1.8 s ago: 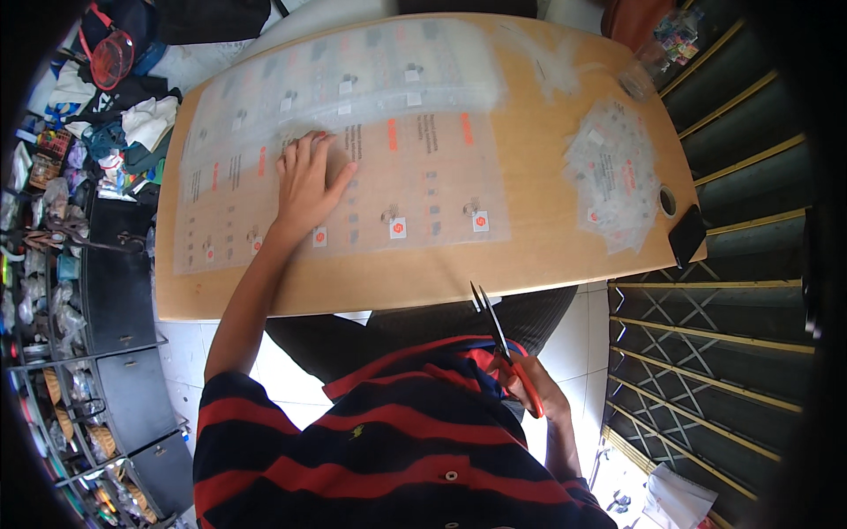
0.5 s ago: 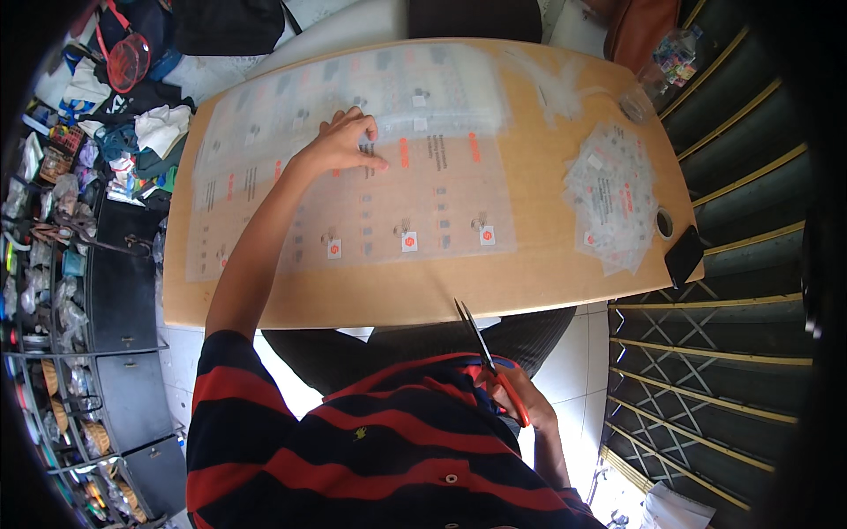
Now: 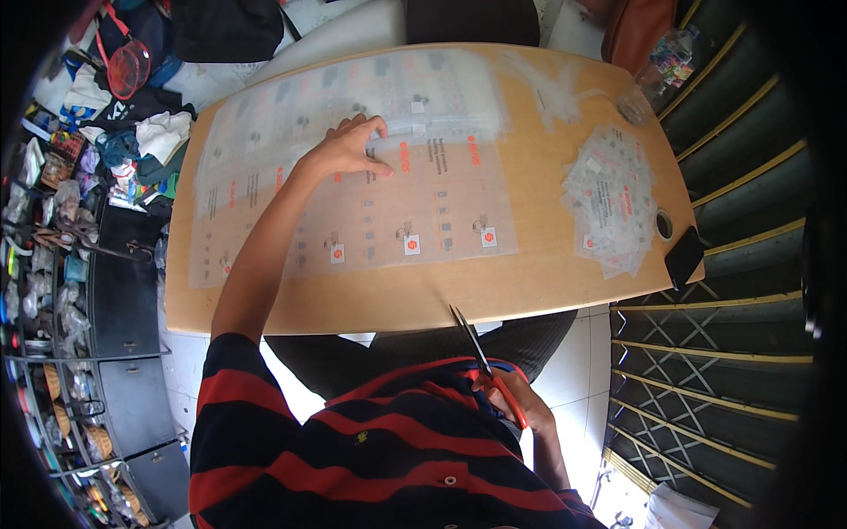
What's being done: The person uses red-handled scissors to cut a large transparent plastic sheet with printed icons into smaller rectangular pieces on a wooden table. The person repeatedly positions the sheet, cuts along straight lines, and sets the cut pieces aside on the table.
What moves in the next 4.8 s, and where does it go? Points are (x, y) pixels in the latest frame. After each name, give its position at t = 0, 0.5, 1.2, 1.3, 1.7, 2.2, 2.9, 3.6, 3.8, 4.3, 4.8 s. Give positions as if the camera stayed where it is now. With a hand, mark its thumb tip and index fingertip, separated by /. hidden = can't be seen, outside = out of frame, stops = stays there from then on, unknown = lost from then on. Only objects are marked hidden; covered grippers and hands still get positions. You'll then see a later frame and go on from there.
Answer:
red-handled scissors: (488, 372) (503, 381) (530, 369) (538, 374) (553, 374) (539, 365) (537, 369) (544, 356) (542, 353) (548, 355) (547, 347)
long printed transparent plastic sheet: (349, 209) (345, 255) (364, 276) (368, 275) (380, 277) (379, 276) (377, 275) (371, 283) stops
left hand: (384, 177)/(380, 140) (363, 193)/(355, 182) (478, 220)/(471, 180) (484, 236)/(492, 201) (493, 255)/(501, 234) (494, 258)/(503, 240) stops
right hand: (484, 392)/(479, 389) (491, 401)/(492, 393) (522, 381)/(518, 392) (533, 384)/(528, 398) (547, 381)/(545, 411) (543, 375)/(539, 406) (526, 387)/(534, 393) (527, 371)/(543, 387) (528, 368)/(544, 383) (544, 373)/(548, 382) (538, 364)/(548, 371)

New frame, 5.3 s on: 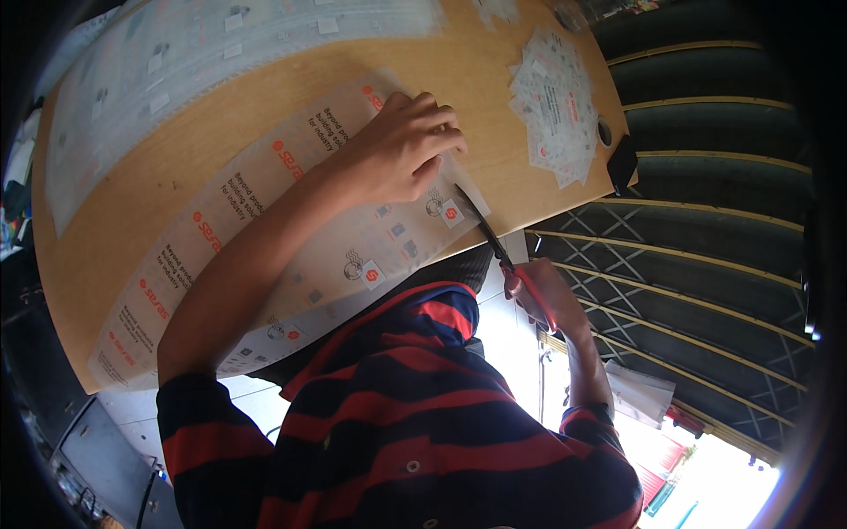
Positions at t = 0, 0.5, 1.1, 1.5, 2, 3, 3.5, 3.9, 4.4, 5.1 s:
red-handled scissors: (506, 262) (500, 249) (500, 242) (494, 253) (492, 242) (497, 233) (485, 216) (493, 240) (499, 252) (459, 245)
long printed transparent plastic sheet: (288, 243) (287, 241) (286, 240) (285, 239) (286, 237) (286, 237) (274, 232) (289, 263) (272, 268) (270, 283)
left hand: (432, 156)/(456, 151) (406, 94)/(423, 86) (392, 89)/(397, 76) (413, 120)/(431, 111) (424, 140)/(435, 134) (415, 109)/(433, 101) (356, 88)/(351, 66) (394, 132)/(399, 111) (414, 181)/(403, 130) (429, 198)/(431, 164)
right hand: (504, 280)/(515, 299) (496, 256)/(508, 289) (508, 258)/(504, 284) (507, 273)/(488, 278) (506, 268)/(495, 275) (504, 245)/(502, 278) (485, 221)/(503, 266) (491, 250)/(496, 288) (495, 266)/(497, 292) (485, 232)/(486, 252)

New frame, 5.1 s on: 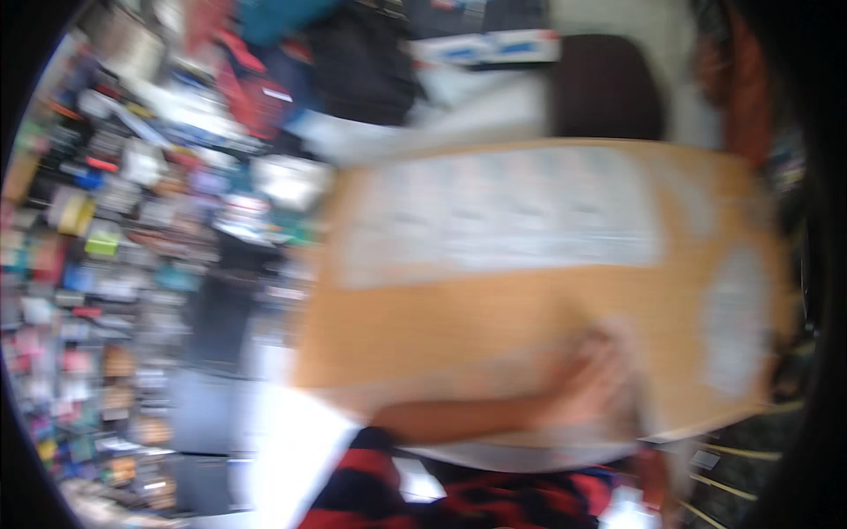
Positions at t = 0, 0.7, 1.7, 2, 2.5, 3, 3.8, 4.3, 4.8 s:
red-handled scissors: (646, 450) (700, 463) (698, 448) (696, 443) (695, 432) (691, 426) (693, 403) (688, 378) (711, 350)
long printed transparent plastic sheet: (496, 413) (590, 429) (579, 412) (577, 408) stops
left hand: (637, 400)/(645, 371) (663, 422)/(684, 409) (656, 415)/(671, 400) (655, 422)/(667, 408) (656, 419)/(666, 407) (657, 418)/(669, 405) (653, 420)/(666, 406) (653, 421)/(668, 405) (656, 412)/(669, 402)
right hand: (668, 443)/(667, 464) (688, 466)/(688, 497) (686, 443)/(691, 473) (684, 443)/(689, 474) (684, 426)/(688, 472) (684, 419)/(685, 470) (686, 399)/(692, 454) (679, 373)/(695, 431) (703, 347)/(709, 400)

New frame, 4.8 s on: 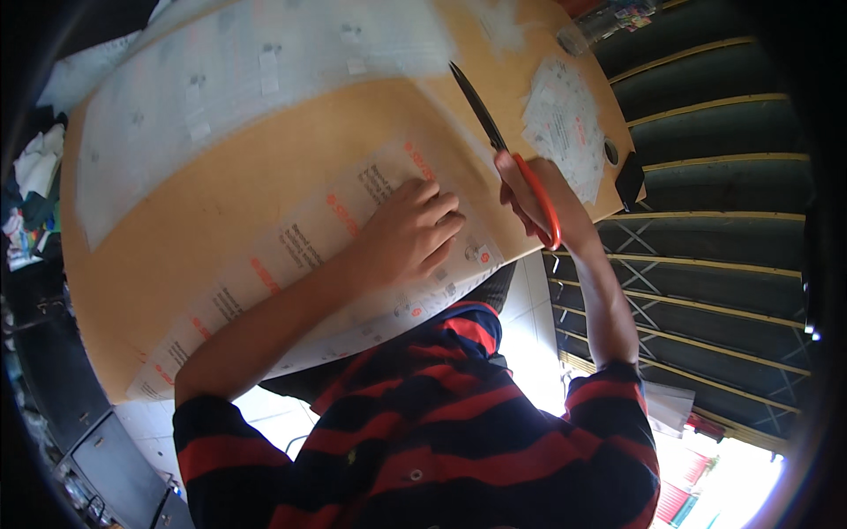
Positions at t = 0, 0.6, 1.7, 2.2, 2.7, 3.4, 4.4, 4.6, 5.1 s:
red-handled scissors: (503, 152) (529, 256) (449, 324) (449, 323) (453, 320) (450, 321) (474, 356) (475, 363) (470, 339)
long printed transparent plastic sheet: (331, 271) (300, 251) (300, 251) (300, 251) (300, 251) (300, 251) (304, 262) (301, 253) (299, 206)
narrow clear plastic offcut strip: (463, 143) (463, 143) (477, 18) (434, 36) (467, 23) (485, 12) hidden hidden hidden
left hand: (448, 238)/(461, 222) (437, 168)/(442, 125) (476, 35)/outside (426, 38)/(422, 25) (474, 51)/(453, 33) (490, 43)/(473, 13) (380, 178)/(369, 126) (432, 150)/(425, 108) (171, 278)/(131, 266)
right hand: (497, 148)/(514, 208) (551, 271)/(499, 297) (445, 328)/(448, 342) (440, 326)/(458, 339) (439, 321)/(458, 337) (436, 323)/(456, 339) (476, 389)/(473, 358) (478, 399)/(463, 360) (470, 375)/(455, 346)

